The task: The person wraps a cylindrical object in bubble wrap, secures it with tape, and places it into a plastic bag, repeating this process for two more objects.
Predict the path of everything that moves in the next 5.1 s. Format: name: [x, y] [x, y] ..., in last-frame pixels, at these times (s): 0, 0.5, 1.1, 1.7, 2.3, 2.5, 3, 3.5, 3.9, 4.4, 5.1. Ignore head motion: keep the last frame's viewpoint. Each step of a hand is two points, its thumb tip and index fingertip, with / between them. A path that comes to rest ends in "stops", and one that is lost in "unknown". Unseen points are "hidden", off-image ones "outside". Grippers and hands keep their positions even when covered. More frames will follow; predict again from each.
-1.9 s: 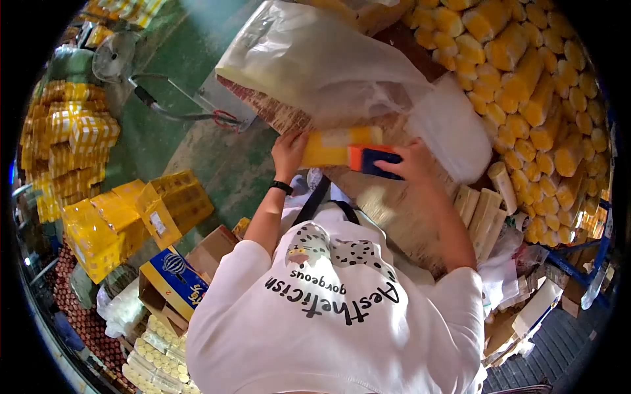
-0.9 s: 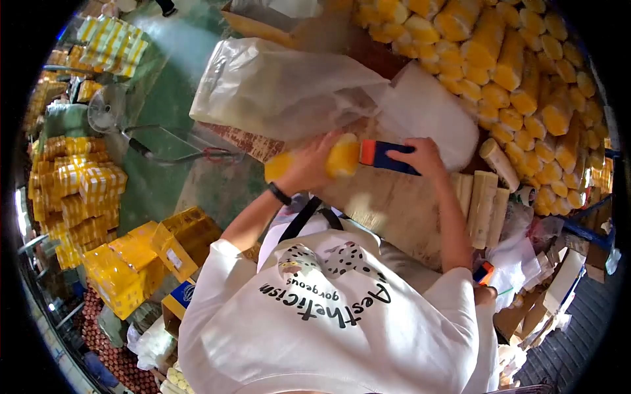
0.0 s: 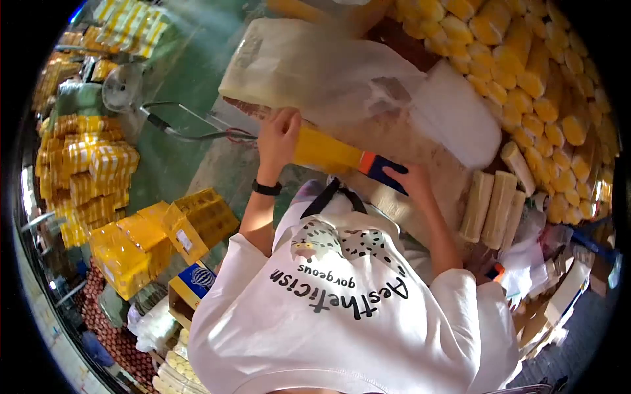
yellow tape-wrapped roll: [320, 150] [311, 158] [300, 161] [356, 150] [598, 155] [588, 130] [588, 130] [588, 130] hidden hidden hidden
orange and blue tape dispenser: [383, 170] [427, 143] [442, 159] stops
large translucent plastic bag of rolls: [315, 79] [315, 79] [315, 79] [315, 79] [315, 79] [315, 79] [315, 79] [315, 79] [304, 67] [300, 77] [302, 75]
left hand: [298, 119]/[298, 115] [296, 149]/[286, 132] [254, 151]/[267, 144] [344, 113]/[351, 116] [333, 157]/[337, 158] [339, 153]/[343, 154] [351, 147]/[352, 150] [368, 123]/[368, 119] [316, 142]/[313, 137] [260, 182]/[259, 178] [274, 152]/[272, 146]
right hand: [386, 171]/[399, 174] [421, 156]/[425, 147] [325, 177]/[332, 144] [343, 181]/[352, 151] [597, 132]/[608, 141] [553, 82]/[562, 71] [576, 105]/[585, 103] [570, 115]/[573, 107] [346, 67]/[346, 60] [358, 77]/[355, 77] [351, 72]/[349, 72]

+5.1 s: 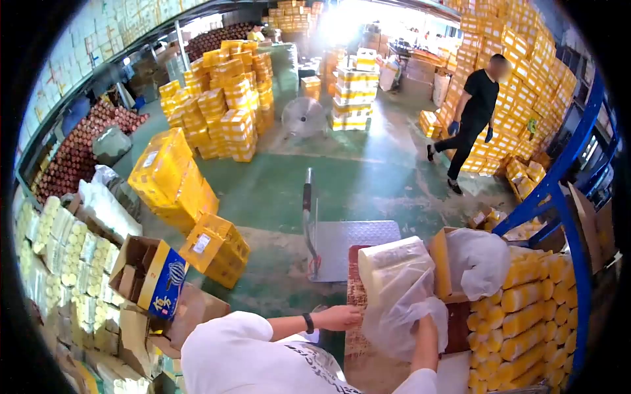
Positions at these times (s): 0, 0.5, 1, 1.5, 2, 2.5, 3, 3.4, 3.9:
large translucent plastic bag of rolls: [399, 295] [398, 289] [397, 301] [400, 328] [395, 298] [400, 301] stops
beige cylindrical noodle pack: hidden hidden hidden [384, 384] outside [408, 388] [402, 384] [398, 371] [406, 391]
bubble wrap sleeve: hidden hidden hidden hidden hidden outside [453, 386] [435, 357] [430, 376]
left hand: [354, 324]/[356, 321] [381, 297]/[380, 272] [387, 296]/[381, 276] [395, 321]/[400, 300] [385, 315]/[397, 302] [397, 373]/[405, 365] [391, 393]/[411, 380] [414, 355]/[419, 341] [405, 365]/[407, 366]
right hand: [421, 322]/[419, 319] [407, 339]/[405, 337] [391, 342]/[389, 339] [374, 388]/[396, 385] outside [405, 391]/[422, 384] [445, 371]/[449, 371] [399, 378]/[414, 370] [426, 376]/[442, 375]

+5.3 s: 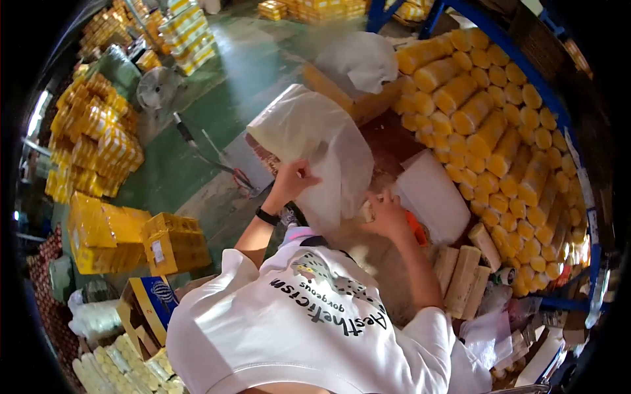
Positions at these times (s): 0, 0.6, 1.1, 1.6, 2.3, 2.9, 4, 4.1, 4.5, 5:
beige cylindrical noodle pack: [371, 210] [402, 181] [343, 217] [370, 214] [315, 236] [323, 239] [331, 253] [329, 253] [327, 254] [348, 242]
bubble wrap sleeve: [330, 182] [287, 157] [298, 165] [288, 188] [327, 170] [352, 173] [381, 177] [384, 182] [364, 205] [367, 223]
left hand: [317, 178]/[305, 180] [240, 157]/[241, 155] [307, 168]/[296, 144] [309, 185]/[309, 165] [306, 187]/[326, 187] [315, 183]/[335, 184] [317, 195]/[321, 191] [317, 199]/[322, 195] [322, 220]/[327, 217] [334, 228]/[342, 218]
right hand: [365, 226]/[370, 194] [446, 208]/[444, 191] [414, 243]/[396, 213] [407, 257]/[433, 231] [347, 202]/[355, 191] [361, 199]/[359, 201] [374, 217]/[378, 210] [370, 224]/[370, 219] [355, 234]/[356, 236] [341, 257]/[347, 247]

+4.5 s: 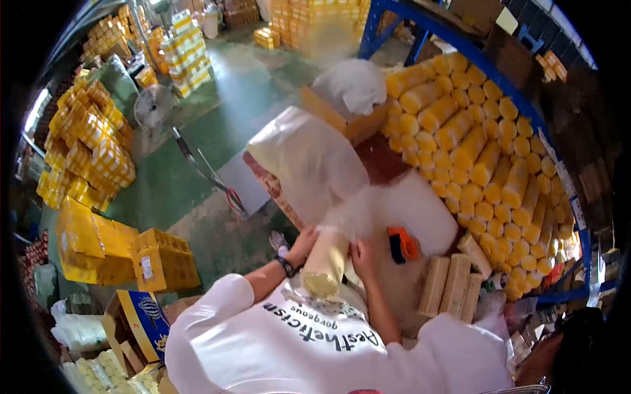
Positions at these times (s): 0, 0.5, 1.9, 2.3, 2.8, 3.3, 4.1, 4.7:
beige cylindrical noodle pack: [325, 262] [343, 253] [337, 263] [338, 261] [348, 243] [351, 240] [368, 215] [376, 206]
bubble wrap sleeve: [360, 212] [361, 232] [360, 238] [358, 242] [347, 252] [353, 249] [367, 220] [375, 209]
left hand: [318, 231]/[323, 230] [329, 242]/[337, 232] [321, 252]/[329, 240] [323, 246]/[324, 244] [330, 243]/[332, 249] [341, 241]/[344, 241] [366, 202]/[373, 190] [373, 192]/[375, 194]
right hand: [351, 243]/[352, 245] [337, 268]/[342, 259] [340, 272]/[353, 266] [335, 269]/[337, 268] [353, 261]/[348, 272] [357, 259]/[358, 252] [379, 215]/[381, 211] [391, 211]/[390, 207]

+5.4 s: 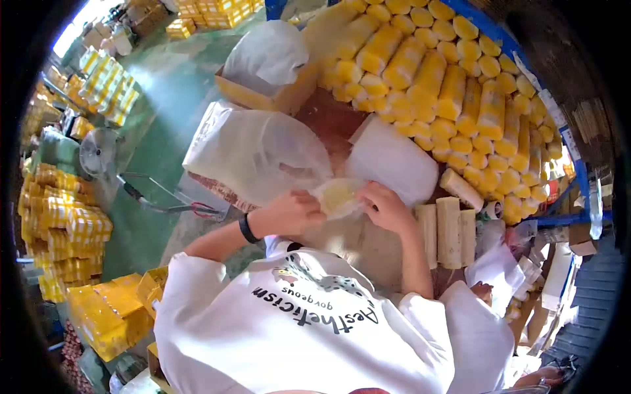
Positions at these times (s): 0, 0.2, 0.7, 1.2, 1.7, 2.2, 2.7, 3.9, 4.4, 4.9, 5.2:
beige cylindrical noodle pack: [338, 198] [337, 207] [324, 195] [294, 213] [308, 219] [330, 238] [322, 219] [326, 222] [318, 224] [315, 221] [312, 218]
bubble wrap sleeve: [338, 201] [338, 209] [322, 201] [294, 213] [309, 216] [330, 238] [322, 219] [326, 222] [318, 224] [315, 221] [312, 218]
left hand: [308, 224]/[314, 219] [307, 231]/[313, 225] [294, 240]/[292, 226] [272, 204]/[278, 189] [281, 200]/[284, 195] [313, 220]/[317, 218] [292, 224]/[300, 215] [299, 218]/[302, 212] [303, 212]/[304, 209] [299, 202]/[296, 197] [293, 198]/[299, 191]
right hand: [366, 204]/[365, 201] [366, 215]/[368, 207] [343, 214]/[347, 202] [315, 206]/[316, 205] [338, 224]/[339, 223] [358, 244]/[361, 240] [347, 226]/[349, 222] [358, 218]/[359, 215] [338, 219]/[344, 210] [335, 210]/[339, 209] [342, 203]/[347, 204]

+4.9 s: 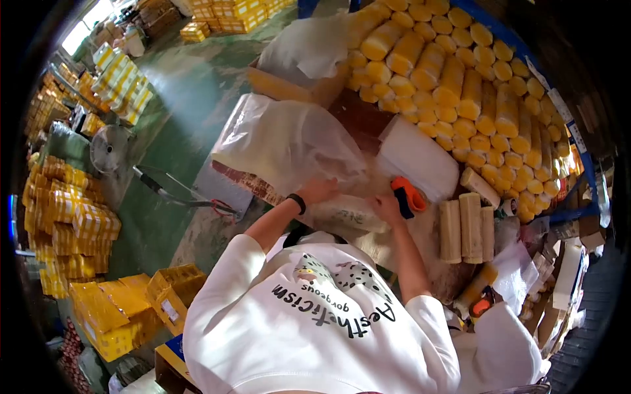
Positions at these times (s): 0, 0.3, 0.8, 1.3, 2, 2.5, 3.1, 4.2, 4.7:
beige cylindrical noodle pack: [350, 214] [343, 212] [344, 211] [342, 213] [344, 212] [342, 213] [343, 217] [352, 220] [359, 200]
bubble wrap sleeve: [350, 214] [343, 212] [344, 211] [342, 213] [344, 212] [342, 213] [343, 217] [352, 220] [359, 200]
left hand: [335, 193]/[331, 190] [342, 182]/[348, 175] outside/[127, 389] [94, 343]/[126, 385] [110, 383]/[113, 378] outside [360, 202]/[364, 193] [366, 217]/[373, 202] [348, 210]/[367, 212]
right hand: [370, 202]/[372, 202] [374, 197]/[378, 198] [372, 200]/[375, 198] [372, 199]/[375, 198] [372, 197]/[375, 198] [373, 197]/[377, 199] [375, 200]/[376, 198] [375, 192]/[379, 192] [351, 232]/[352, 236]

